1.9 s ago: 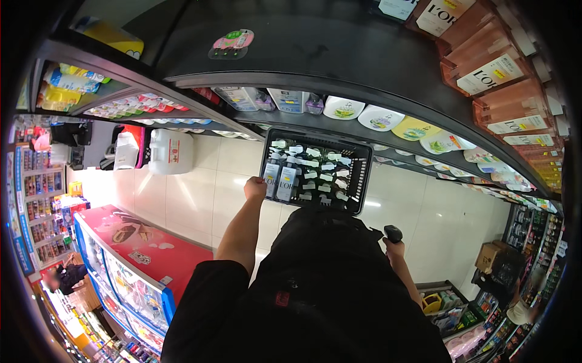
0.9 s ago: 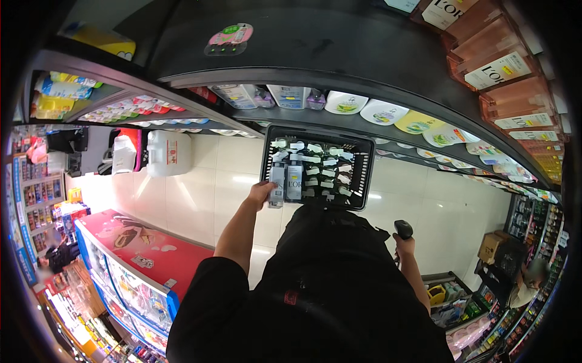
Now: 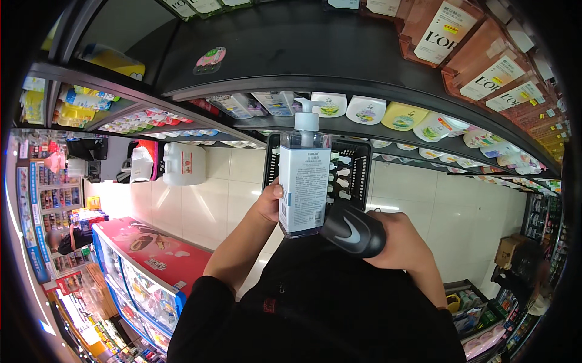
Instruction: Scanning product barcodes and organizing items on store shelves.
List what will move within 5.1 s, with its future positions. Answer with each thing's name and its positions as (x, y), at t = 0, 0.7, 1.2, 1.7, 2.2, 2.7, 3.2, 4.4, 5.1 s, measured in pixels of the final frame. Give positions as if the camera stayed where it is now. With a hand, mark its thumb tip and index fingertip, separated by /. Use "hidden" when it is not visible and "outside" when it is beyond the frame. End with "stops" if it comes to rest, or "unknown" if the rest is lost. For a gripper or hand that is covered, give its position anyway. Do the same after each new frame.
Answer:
black handheld barcode scanner: (353, 230) (373, 199) (382, 191) (387, 189) (385, 191) (403, 226) (408, 229) (384, 228) (415, 194)
blue L'Oreal pump bottle: (305, 181) (235, 123) outside outside stops
left hand: (276, 190)/(316, 170) (219, 144)/(254, 111) outside outside outside (282, 120)/(280, 121) (277, 204)/(278, 214) (294, 181)/(279, 170) (298, 191)/(281, 176)
right hand: (360, 250)/(363, 224) (370, 222)/(372, 198) (376, 210)/(382, 190) (380, 209)/(387, 192) (381, 210)/(387, 192) (393, 231)/(398, 232) (400, 232)/(404, 237) (374, 235)/(379, 242) (407, 203)/(411, 208)

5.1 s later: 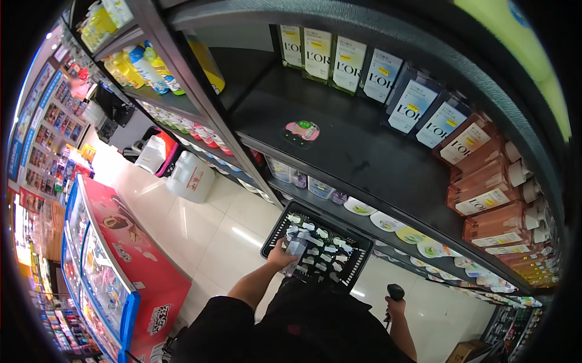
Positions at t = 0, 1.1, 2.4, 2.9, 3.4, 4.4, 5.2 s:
black handheld barcode scanner: (396, 293) (303, 304) (369, 301) (367, 307) (368, 314) (361, 328) (361, 321)
blue L'Oreal pump bottle: (294, 253) (273, 260) (367, 85) (375, 89) (376, 114) stops
left hand: (296, 259)/(285, 240) (253, 244)/(295, 246) (373, 91)/(344, 60) (380, 96)/(354, 62) (371, 117)/(351, 79) (296, 214)/(294, 220) (295, 212)/(291, 217)
right hand: (385, 299)/(388, 304) (305, 322)/(313, 300) (361, 307)/(365, 308) (358, 312)/(362, 315) (357, 316)/(359, 321) (351, 331)/(352, 337) (352, 325)/(355, 330)

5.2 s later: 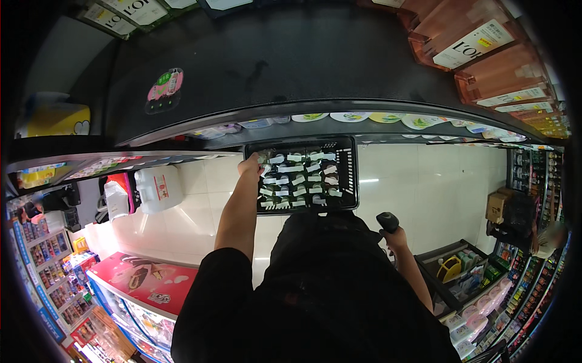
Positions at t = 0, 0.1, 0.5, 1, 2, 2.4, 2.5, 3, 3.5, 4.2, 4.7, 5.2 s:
black handheld barcode scanner: (387, 222) (384, 214) (315, 172) (358, 177) (338, 273) (357, 246) (358, 240) (363, 221) (355, 213) (361, 191) (393, 245) (397, 208)
green L'Oreal pump bottle: (262, 160) (261, 159) (262, 188) (315, 201) (278, 216) (104, 106) (100, 66) (121, 28) (120, 29) (105, 32) stops
left hand: (257, 153)/(257, 160) (255, 153)/(254, 160) (249, 183)/(243, 178) (293, 205)/(279, 139) (242, 252)/(283, 195) (127, 145)/(126, 94) (116, 80)/(112, 60) (141, 28)/(109, 38) (147, 24)/(109, 37) (130, 47)/(87, 56) (278, 189)/(276, 196) (296, 150)/(300, 161)
right hand: (381, 231)/(386, 234) (378, 224)/(384, 224) (310, 205)/(314, 173) (317, 208)/(328, 169) (336, 303)/(331, 270) (345, 277)/(349, 248) (347, 271)/(351, 243) (351, 251)/(355, 225) (347, 244)/(350, 219) (358, 218)/(361, 201) (381, 250)/(387, 254) (390, 220)/(395, 224)

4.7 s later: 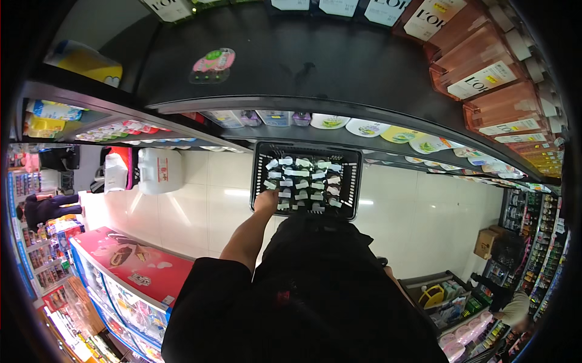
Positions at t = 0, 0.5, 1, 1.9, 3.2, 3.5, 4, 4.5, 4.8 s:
black handheld barcode scanner: (382, 262) (392, 226) (369, 191) (390, 190) (365, 215) (370, 230) (378, 229) (377, 229) (376, 238)
green L'Oreal pump bottle: hidden (304, 163) (308, 165) (344, 204) (180, 81) outside outside outside outside
left hand: (281, 190)/(278, 197) (304, 156)/(305, 167) (310, 172)/(301, 177) (327, 232)/(339, 195) (192, 118)/(198, 80) (219, 12)/(181, 6) (226, 2)/(178, 2) outside/(179, 1) (238, 90)/(211, 85)
right hand: (369, 266)/(375, 270) (383, 236)/(388, 241) (361, 207)/(368, 193) (352, 211)/(363, 186) (356, 226)/(362, 221) (362, 241)/(367, 240) (369, 236)/(373, 238) (368, 236)/(374, 236) (368, 245)/(372, 249)

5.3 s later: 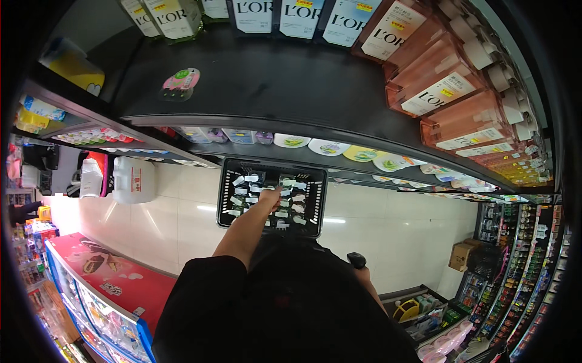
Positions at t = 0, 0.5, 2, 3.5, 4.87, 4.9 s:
black handheld barcode scanner: (356, 260) (371, 262) (303, 246) (320, 242) (318, 234) (319, 231)
green L'Oreal pump bottle: hidden (284, 183) (223, 233) (201, 14) outside outside
left hand: (281, 186)/(280, 197) (282, 176)/(282, 186) (198, 248)/(247, 213) (221, 40)/(187, 26) (238, 37)/(233, 21) (239, 38)/(237, 23)
right hand: (349, 266)/(353, 272) (363, 268)/(368, 272) (275, 284)/(280, 240) (304, 267)/(310, 247) (304, 256)/(312, 239) (307, 251)/(314, 236)

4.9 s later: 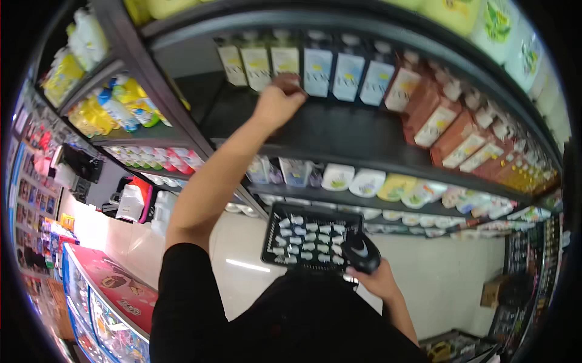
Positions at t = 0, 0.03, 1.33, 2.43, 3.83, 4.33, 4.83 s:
black handheld barcode scanner: (361, 251) (361, 251) (379, 273) (382, 217) (347, 259) (359, 248) (352, 245)
green L'Oreal pump bottle: hidden hidden (293, 254) (342, 219) (242, 102) (228, 75) (231, 74)
left hand: (307, 97)/(302, 85) (309, 98)/(306, 87) (292, 266)/(295, 259) (325, 251)/(316, 213) (244, 125)/(238, 104) (241, 85)/(217, 74) (244, 84)/(217, 72)
right hand: (350, 270)/(355, 257) (351, 268)/(357, 257) (372, 282)/(378, 282) (341, 229)/(356, 213) (334, 282)/(339, 261) (346, 267)/(352, 253) (340, 264)/(345, 252)

